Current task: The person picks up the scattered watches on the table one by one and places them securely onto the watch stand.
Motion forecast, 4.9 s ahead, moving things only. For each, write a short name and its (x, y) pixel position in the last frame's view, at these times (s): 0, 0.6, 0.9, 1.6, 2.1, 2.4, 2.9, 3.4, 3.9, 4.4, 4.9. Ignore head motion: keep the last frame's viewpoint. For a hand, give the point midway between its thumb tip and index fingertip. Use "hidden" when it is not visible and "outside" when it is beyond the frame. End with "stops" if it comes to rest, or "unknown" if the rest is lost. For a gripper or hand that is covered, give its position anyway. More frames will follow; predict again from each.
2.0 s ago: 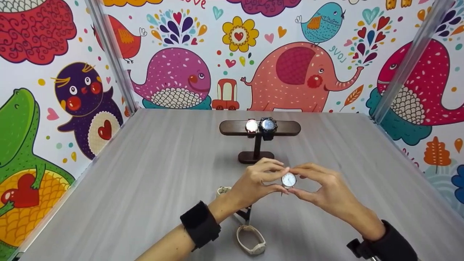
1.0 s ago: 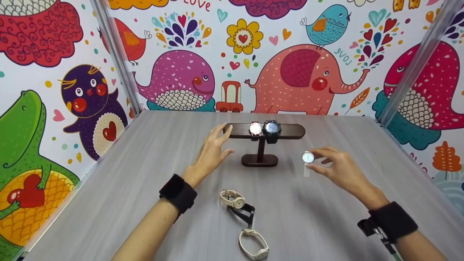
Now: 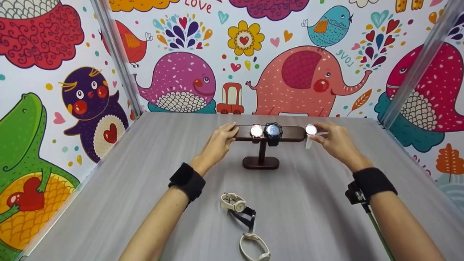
silver watch with white strap: (311, 130) (306, 132) (303, 132) (290, 131) stops
left hand: (236, 136) (237, 136) (237, 136) (237, 136) (237, 136) (237, 137) (242, 147) (248, 174) (242, 195) (239, 209) (235, 209)
right hand: (311, 135) (305, 137) (303, 135) (289, 135) (286, 136) (287, 135) (283, 143) (279, 165) (265, 182) (247, 200) (239, 209)

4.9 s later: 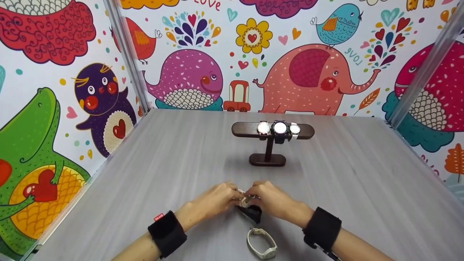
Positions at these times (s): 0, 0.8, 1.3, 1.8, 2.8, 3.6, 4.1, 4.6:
cream watch: (245, 198) (247, 195) (254, 173) (266, 166) (276, 164) (302, 152) (322, 137) (315, 128)
left hand: (242, 205) (241, 201) (250, 182) (264, 178) (264, 170) (248, 145) (246, 135) (247, 130)
right hand: (246, 204) (250, 191) (262, 173) (267, 171) (276, 168) (301, 156) (321, 142) (314, 131)

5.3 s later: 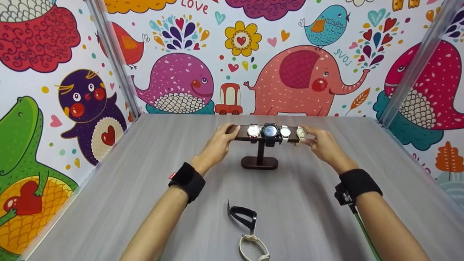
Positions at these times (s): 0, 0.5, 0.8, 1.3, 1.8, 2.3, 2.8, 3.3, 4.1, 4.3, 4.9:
black watch with slim strap: (245, 217) (245, 217) (245, 217) (245, 217) (245, 217) (245, 217) (251, 218) (250, 218) (251, 195) (253, 193) (254, 190)
left hand: (236, 135) (236, 135) (235, 136) (239, 145) (251, 179) (255, 214) (255, 223) (255, 224) (254, 200) (254, 197) (256, 193)
right hand: (301, 136) (296, 136) (295, 136) (290, 148) (271, 185) (261, 215) (254, 226) (252, 224) (255, 199) (256, 196) (256, 194)

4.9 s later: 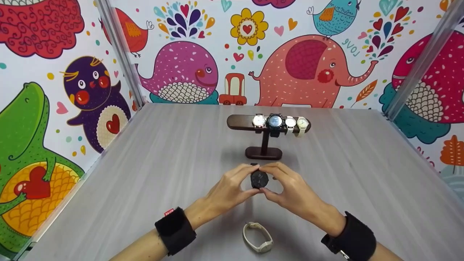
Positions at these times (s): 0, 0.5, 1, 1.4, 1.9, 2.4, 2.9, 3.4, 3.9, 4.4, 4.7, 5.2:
black watch with slim strap: (259, 179) (258, 175) (231, 145) (218, 128) (228, 118) (234, 119) (241, 120) (245, 120) stops
left hand: (260, 182) (258, 179) (233, 149) (220, 133) (230, 121) (237, 123) (244, 124) (247, 124) (246, 117) (253, 149) (267, 183) (271, 238)
right hand: (261, 183) (260, 179) (288, 153) (306, 137) (305, 125) (305, 128) (306, 129) (305, 129) (305, 127) (293, 155) (280, 192) (274, 236)

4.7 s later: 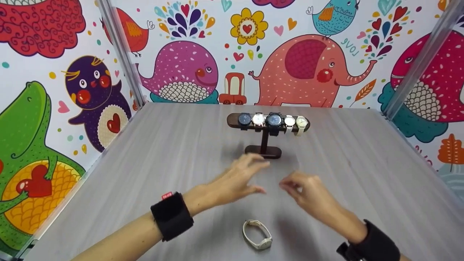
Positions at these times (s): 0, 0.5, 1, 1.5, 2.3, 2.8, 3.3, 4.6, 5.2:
cream watch: (258, 235) (258, 235) (267, 238) (266, 237) (268, 217) (272, 204) (273, 195) (273, 183) (272, 181)
left hand: (267, 181) (271, 235) (266, 242) (266, 243) (267, 218) (273, 207) (275, 197) (274, 186) (274, 183)
right hand: (280, 189) (274, 233) (271, 244) (268, 241) (269, 217) (273, 201) (275, 192) (275, 182) (276, 180)

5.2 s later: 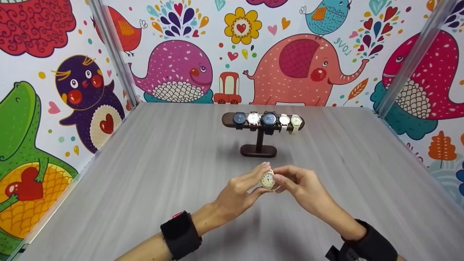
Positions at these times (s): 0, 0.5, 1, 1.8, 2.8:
cream watch: (268, 180) (250, 158) (221, 126) (223, 115) (227, 118)
left hand: (269, 182) (251, 161) (223, 129) (223, 117) (228, 120)
right hand: (271, 179) (284, 148) (299, 123) (302, 128) (306, 130)

